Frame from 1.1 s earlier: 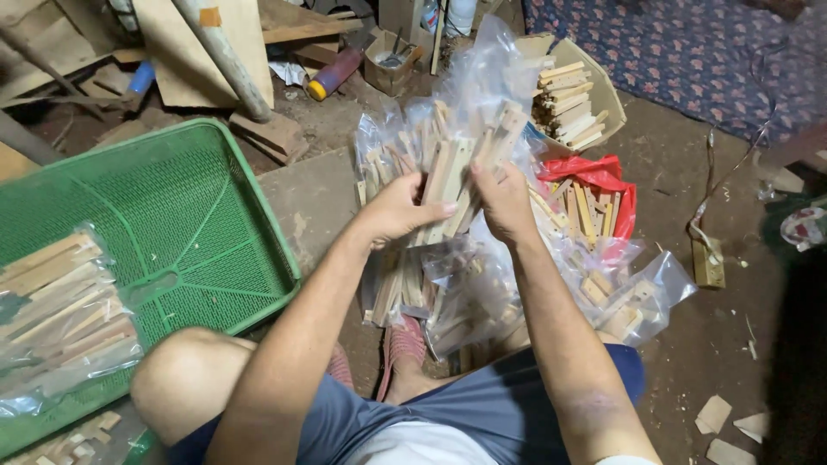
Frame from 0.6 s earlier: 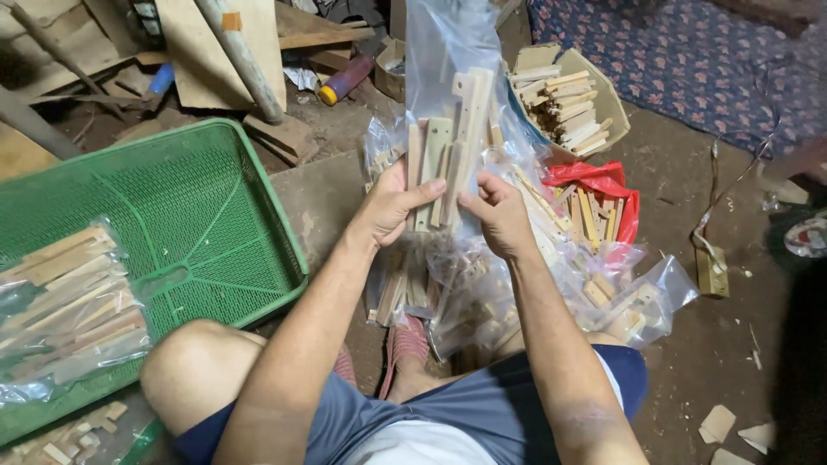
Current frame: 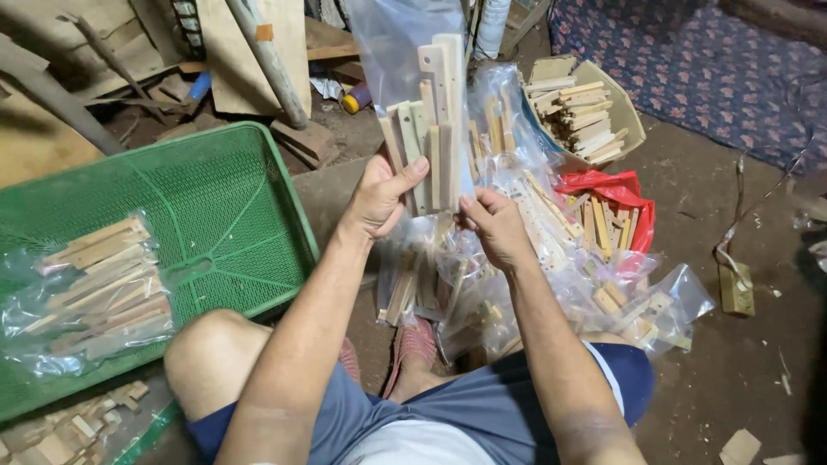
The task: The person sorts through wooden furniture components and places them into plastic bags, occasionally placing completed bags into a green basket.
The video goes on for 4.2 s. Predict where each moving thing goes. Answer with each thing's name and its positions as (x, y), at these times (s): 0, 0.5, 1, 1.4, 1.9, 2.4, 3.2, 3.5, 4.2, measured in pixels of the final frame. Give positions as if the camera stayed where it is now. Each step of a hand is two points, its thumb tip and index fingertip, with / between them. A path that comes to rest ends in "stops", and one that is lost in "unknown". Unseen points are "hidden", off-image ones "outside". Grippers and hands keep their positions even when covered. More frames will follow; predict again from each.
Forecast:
clear plastic bag of wooden pieces: (421, 114) (439, 124) (465, 161) (477, 169) (426, 177) (444, 189) (433, 206) (423, 191) (193, 242)
left hand: (426, 167)/(422, 139) (444, 188)/(441, 154) (450, 216)/(453, 186) (451, 226)/(455, 189) (448, 255)/(441, 210) (441, 271)/(435, 241) (416, 280)/(413, 251) (416, 270)/(411, 244) (270, 262)/(251, 267)
right hand: (467, 201)/(460, 198) (480, 221)/(481, 228) (487, 231)/(468, 220) (458, 254)/(455, 225) (449, 241)/(455, 212) (443, 216)/(450, 192) (477, 175)/(492, 165) (446, 213)/(462, 137) (254, 262)/(245, 250)

